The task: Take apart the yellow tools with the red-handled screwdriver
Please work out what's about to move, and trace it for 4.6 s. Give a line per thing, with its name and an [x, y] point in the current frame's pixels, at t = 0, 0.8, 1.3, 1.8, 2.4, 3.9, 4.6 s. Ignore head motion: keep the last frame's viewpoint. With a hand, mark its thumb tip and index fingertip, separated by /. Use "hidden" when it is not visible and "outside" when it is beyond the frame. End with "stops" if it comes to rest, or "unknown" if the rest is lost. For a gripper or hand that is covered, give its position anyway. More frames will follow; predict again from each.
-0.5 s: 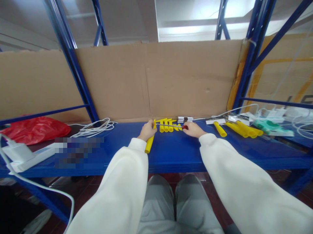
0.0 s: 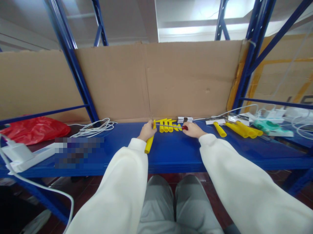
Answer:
red-handled screwdriver: [179, 127] [179, 128] [180, 127] [181, 128] [181, 131] [178, 132] [173, 134]
right hand: [184, 129]/[182, 129] [184, 130]/[183, 130] [185, 130]/[183, 130] [185, 132]/[184, 131] [187, 132]/[184, 131] [179, 134]/[177, 133] [160, 126]/[159, 126]

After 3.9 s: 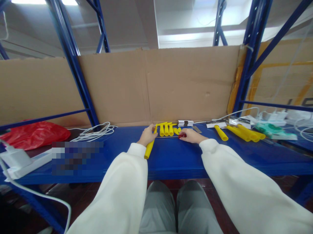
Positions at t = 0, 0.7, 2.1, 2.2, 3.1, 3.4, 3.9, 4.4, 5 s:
yellow T-shaped scraper handle: [150, 146] [151, 146] [152, 147] [152, 147] [151, 146] [151, 146] [151, 146] [151, 146] [164, 139]
small silver screw: hidden hidden [161, 130] [161, 130] [164, 126] [185, 122] [192, 129] stops
left hand: [156, 133]/[156, 130] [157, 134]/[156, 131] [158, 133]/[158, 131] [159, 133]/[158, 131] [156, 133]/[156, 131] [157, 134]/[157, 131] [157, 134]/[157, 131] [157, 133]/[157, 131] [169, 127]/[167, 123]
right hand: [180, 138]/[178, 137] [160, 130]/[159, 130] [162, 129]/[160, 131] [162, 130]/[160, 132] [165, 127]/[164, 129] [186, 123]/[184, 124] [194, 130]/[193, 132] [195, 131]/[193, 131] [191, 125]/[190, 125]

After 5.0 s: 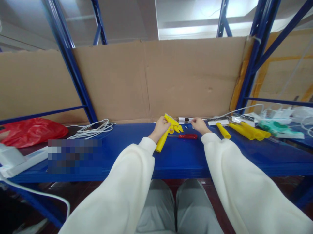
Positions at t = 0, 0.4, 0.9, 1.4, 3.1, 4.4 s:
yellow T-shaped scraper handle: [164, 136] [183, 134] [178, 132] [149, 128] [146, 132] [144, 133]
left hand: [169, 124]/[168, 120] [187, 123]/[188, 120] [183, 121]/[183, 118] [156, 119]/[159, 116] [160, 130]/[167, 129] [159, 128]/[163, 127]
right hand: [192, 122]/[191, 123] [191, 119]/[188, 122] [192, 119]/[189, 123] [183, 126]/[181, 132] [184, 128]/[180, 122] [198, 114]/[196, 112]

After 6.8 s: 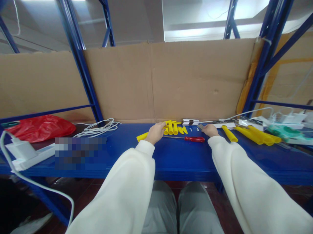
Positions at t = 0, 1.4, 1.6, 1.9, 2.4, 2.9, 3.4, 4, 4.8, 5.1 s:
yellow T-shaped scraper handle: [148, 135] [148, 135] [147, 135] [148, 135] [148, 135] [148, 135] [151, 134] [154, 133] stops
left hand: [163, 129]/[167, 127] [163, 129]/[167, 127] [163, 129]/[167, 127] [163, 129]/[167, 127] [164, 129]/[167, 126] [164, 129]/[167, 128] [166, 131]/[170, 132] [170, 132]/[172, 133] [172, 132]/[176, 132] [171, 132]/[176, 132]

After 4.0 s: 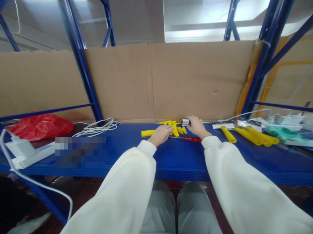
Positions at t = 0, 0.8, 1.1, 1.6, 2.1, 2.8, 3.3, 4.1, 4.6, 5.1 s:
small yellow clamp plate: [173, 127] [178, 129] [178, 128] [182, 125] [185, 127] [185, 129] stops
left hand: [169, 132]/[172, 133] [171, 132]/[176, 132] [170, 132]/[175, 132] [165, 128]/[170, 127] [165, 127]/[169, 126] [165, 127]/[169, 126] [164, 128]/[169, 127] [165, 128]/[169, 127] [165, 128]/[169, 127] [165, 130]/[171, 129]
right hand: [187, 123]/[185, 118] [181, 130]/[172, 127] [181, 127]/[173, 126] [187, 126]/[185, 127] [188, 125]/[186, 125] [187, 131]/[184, 132] [187, 133]/[183, 132] [184, 134]/[180, 134] [183, 133]/[179, 133] [176, 130]/[171, 125]

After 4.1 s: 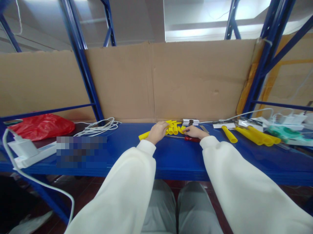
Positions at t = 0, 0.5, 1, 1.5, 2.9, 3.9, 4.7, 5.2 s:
yellow T-shaped scraper handle: [150, 133] [150, 134] [151, 134] [161, 130] [160, 122] [160, 127] stops
left hand: [165, 128]/[170, 127] [165, 128]/[170, 127] [166, 130]/[171, 129] [165, 130]/[170, 124] [157, 127]/[156, 126] [157, 133]/[161, 128] stops
right hand: [184, 133]/[181, 134] [184, 133]/[180, 132] [176, 130]/[172, 125] [182, 124]/[177, 123] [194, 118]/[192, 117] [193, 120]/[191, 119] [181, 136]/[186, 138] [186, 139]/[184, 139]

